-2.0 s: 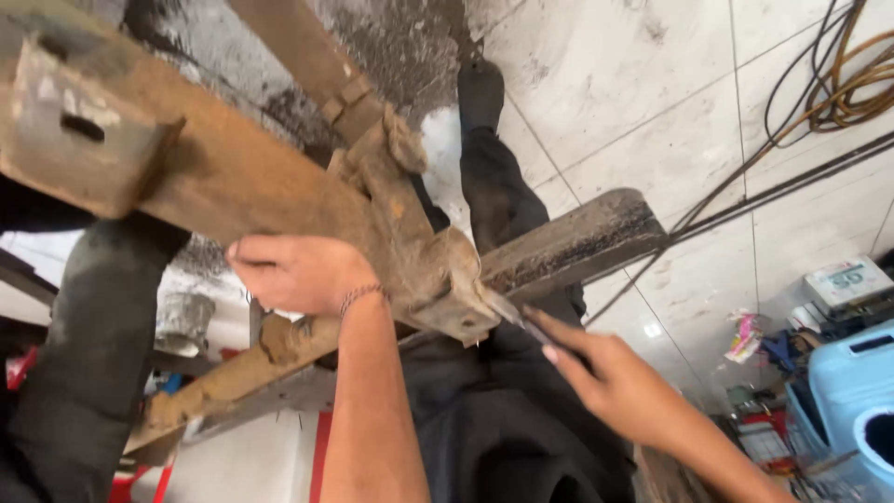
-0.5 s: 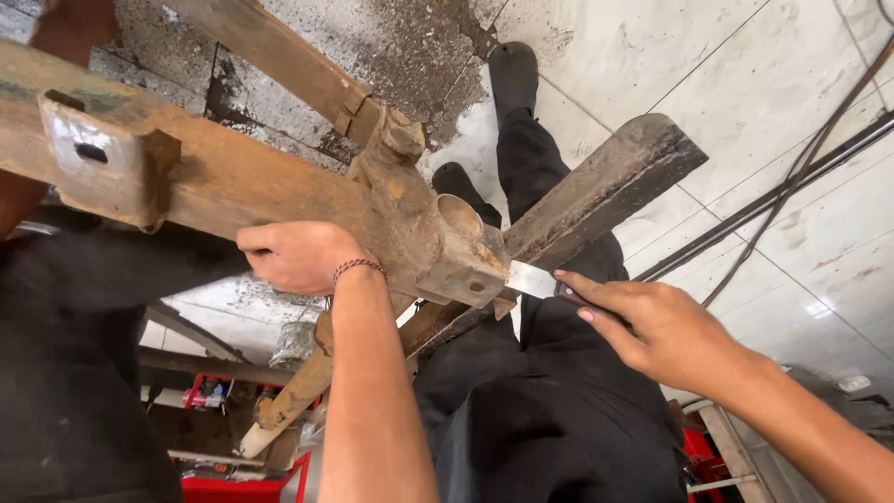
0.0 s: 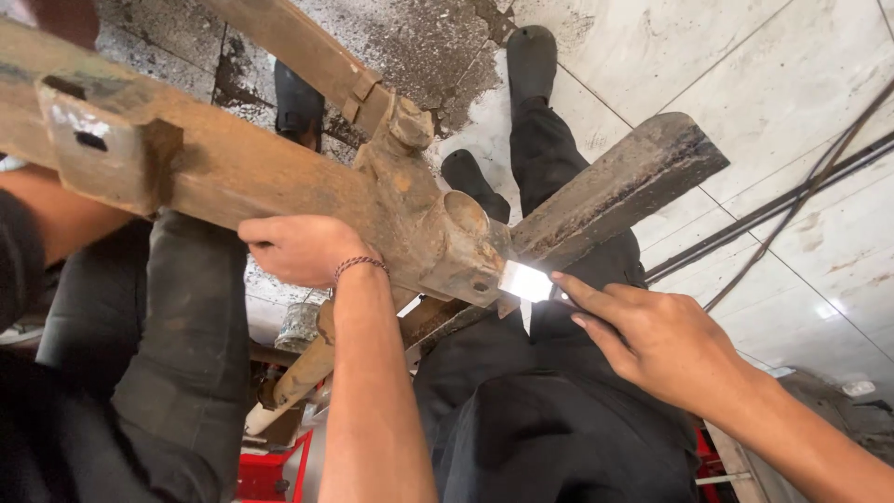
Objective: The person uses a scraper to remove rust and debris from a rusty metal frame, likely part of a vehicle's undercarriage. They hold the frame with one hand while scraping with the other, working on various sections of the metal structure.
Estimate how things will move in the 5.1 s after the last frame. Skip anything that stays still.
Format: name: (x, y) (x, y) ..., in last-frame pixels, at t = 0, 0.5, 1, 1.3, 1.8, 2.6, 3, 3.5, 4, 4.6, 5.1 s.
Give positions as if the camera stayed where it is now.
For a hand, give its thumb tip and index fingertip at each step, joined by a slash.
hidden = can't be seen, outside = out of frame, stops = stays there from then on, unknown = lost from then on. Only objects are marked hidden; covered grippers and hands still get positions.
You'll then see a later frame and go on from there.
metal scraper with dark handle: (566, 296) (549, 286) (555, 278) (558, 284) (554, 288) (534, 278) (544, 274) (542, 268) (550, 275) (537, 280) (525, 261)
left hand: (241, 230)/(277, 217) (248, 233)/(281, 223) (252, 231)/(283, 217) (257, 235)/(283, 222) (257, 241)/(290, 230) (258, 238)/(294, 225) (257, 243)/(295, 231) (257, 241)/(290, 233) (254, 234)/(289, 228) (234, 242)/(276, 232) (235, 245)/(274, 239)
right hand: (575, 324)/(549, 267) (563, 318)/(540, 264) (567, 302)/(547, 251) (566, 309)/(545, 255) (560, 313)/(543, 263) (539, 301)/(525, 249) (548, 293)/(532, 252) (546, 291)/(529, 253) (554, 293)/(533, 258) (546, 293)/(517, 254) (531, 283)/(508, 243)

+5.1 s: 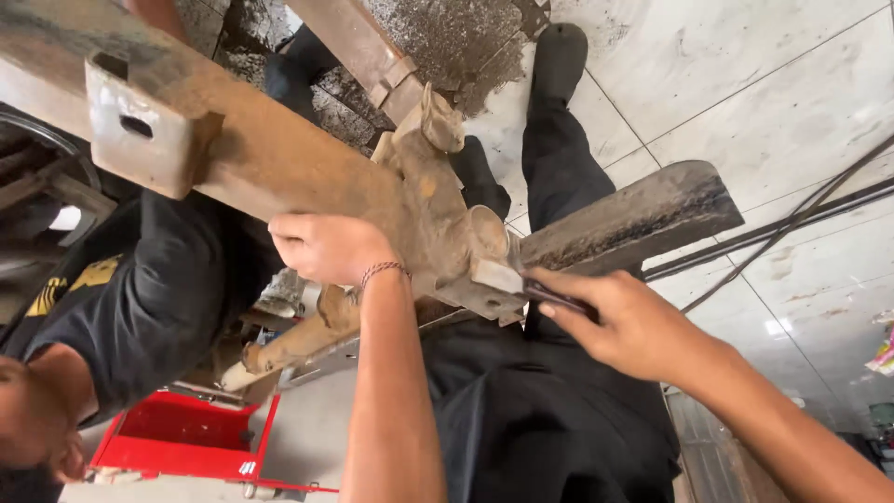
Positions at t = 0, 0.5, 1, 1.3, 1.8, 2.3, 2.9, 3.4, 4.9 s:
metal scraper with dark handle: (539, 292) (535, 299) (536, 295) (554, 306) (547, 302) (557, 300) (550, 306) (554, 311) (542, 301)
right hand: (542, 315)/(525, 271) (543, 317)/(534, 282) (538, 313)/(534, 282) (551, 325)/(547, 294) (551, 322)/(550, 291) (558, 319)/(555, 289) (554, 324)/(554, 291) (550, 331)/(550, 294) (544, 324)/(541, 280)

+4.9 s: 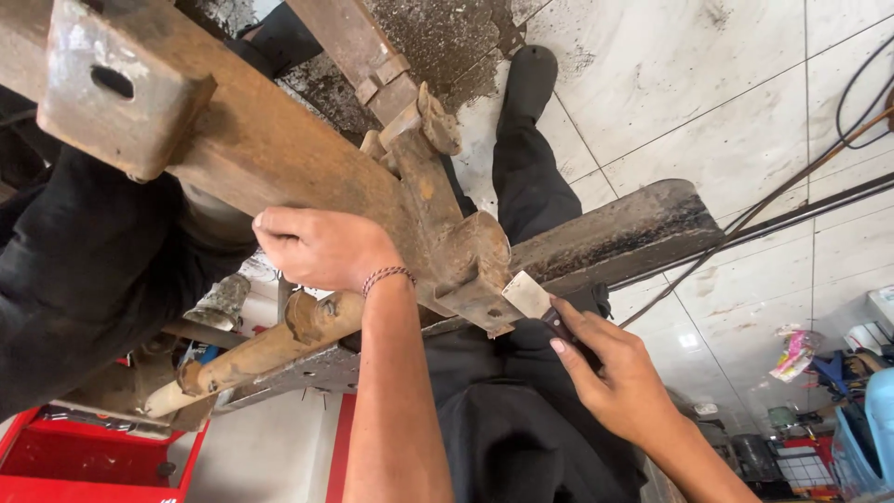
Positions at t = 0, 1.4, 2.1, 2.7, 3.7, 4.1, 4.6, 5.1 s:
metal scraper with dark handle: (556, 323) (567, 353) (561, 365) (567, 346) (578, 342) (568, 343) (578, 339) (515, 395)
left hand: (257, 216)/(290, 211) (266, 211)/(298, 207) (260, 213)/(293, 207) (257, 211)/(288, 204) (246, 213)/(284, 209) (241, 215)/(276, 211) (237, 214)/(267, 208) (240, 237)/(256, 233)
right hand: (557, 346)/(555, 300) (572, 378)/(562, 325) (567, 389)/(556, 337) (575, 366)/(558, 314) (587, 365)/(563, 312) (582, 366)/(553, 309) (589, 366)/(563, 310) (532, 425)/(501, 379)

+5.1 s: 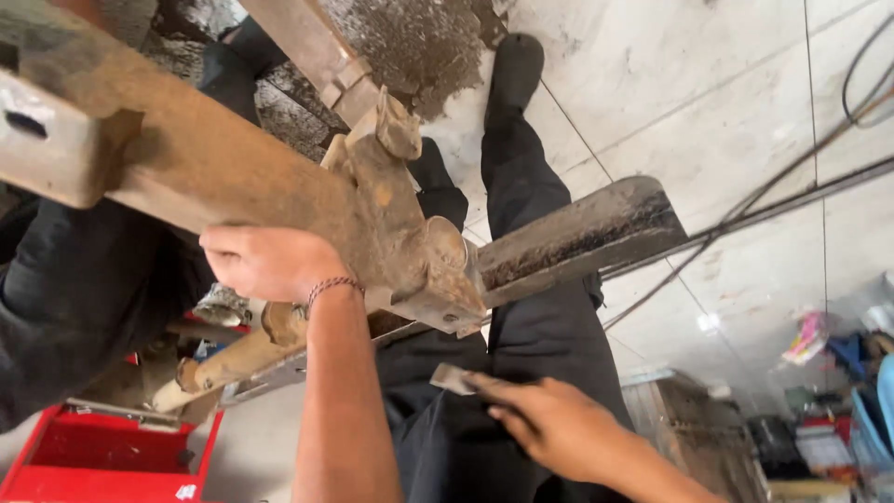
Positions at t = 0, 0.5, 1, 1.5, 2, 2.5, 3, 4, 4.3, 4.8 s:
metal scraper with dark handle: (486, 391) (537, 342) (540, 341) (532, 343) (505, 339) (524, 337) (553, 325) (551, 252) (522, 226) (470, 246)
left hand: (197, 262)/(219, 255) (203, 240)/(235, 228) (201, 236)/(239, 226) (200, 237)/(241, 226) (203, 237)/(236, 225) (196, 236)/(237, 225) (206, 235)/(247, 226) (201, 232)/(242, 213) (199, 229)/(236, 208) (202, 227)/(233, 207)
right hand: (502, 420)/(473, 376) (545, 370)/(522, 318) (547, 370)/(525, 319) (539, 369)/(511, 317) (520, 366)/(498, 317) (531, 359)/(526, 310) (566, 362)/(561, 317) (582, 267)/(539, 257) (572, 198)/(515, 253) (495, 258)/(467, 269)

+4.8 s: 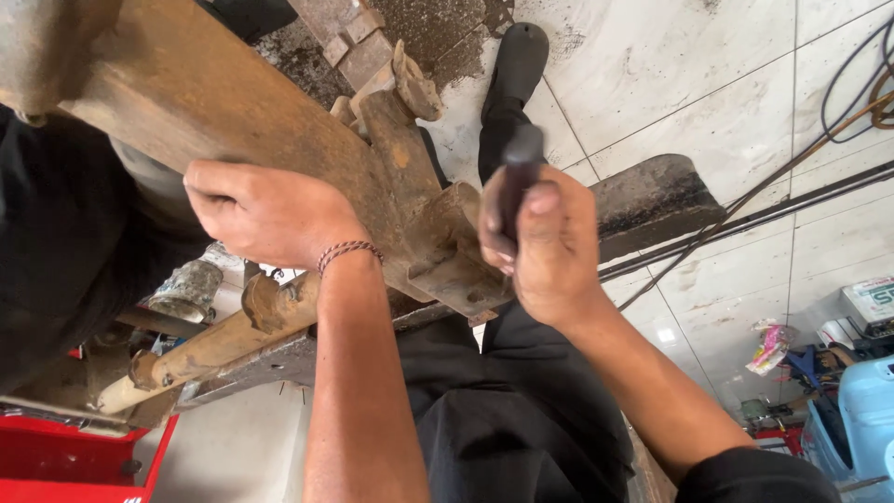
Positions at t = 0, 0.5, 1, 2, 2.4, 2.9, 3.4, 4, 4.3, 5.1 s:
metal scraper with dark handle: (514, 198) (531, 211) (630, 172) (597, 127) (531, 153) (603, 154) (655, 253) (563, 299) (546, 259) (527, 271)
left hand: (189, 167)/(225, 155) (186, 162)/(228, 150) (192, 168)/(239, 163) (183, 162)/(212, 153) (181, 160)/(210, 155) (170, 162)/(204, 161) (166, 152)/(191, 149) (149, 150)/(189, 147) (148, 158)/(185, 155) (148, 166)/(214, 168)
right hand: (555, 204)/(501, 232) (566, 212)/(515, 236) (673, 156)/(576, 207) (644, 105)/(556, 164) (597, 112)/(535, 176) (651, 117)/(574, 157) (627, 315)/(632, 280) (575, 331)/(560, 265) (554, 293)/(523, 235) (556, 302)/(522, 244)

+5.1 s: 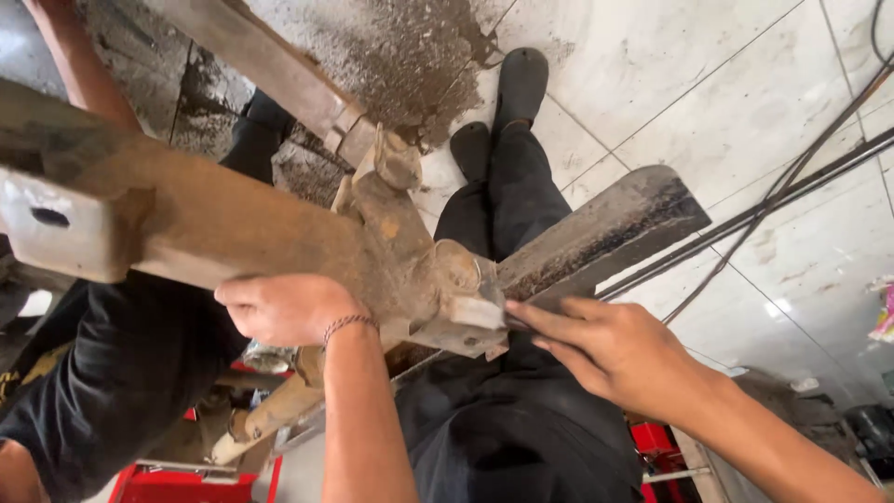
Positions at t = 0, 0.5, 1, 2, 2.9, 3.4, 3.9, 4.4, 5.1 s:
metal scraper with dark handle: (520, 321) (528, 322) (518, 319) (535, 337) (509, 342) (524, 341) (525, 325) (515, 315) (529, 320)
left hand: (217, 287)/(263, 271) (218, 286)/(257, 269) (222, 282)/(239, 267) (212, 287)/(242, 267) (225, 277)/(246, 259) (231, 276)/(258, 260) (224, 280)/(263, 265) (224, 281)/(269, 269) (232, 275)/(271, 260)
right hand: (550, 345)/(511, 298) (542, 355)/(507, 298) (536, 347)/(500, 293) (554, 365)/(525, 310) (526, 369)/(497, 318) (533, 370)/(514, 311) (538, 353)/(528, 304) (527, 341)/(515, 296) (539, 350)/(532, 304)

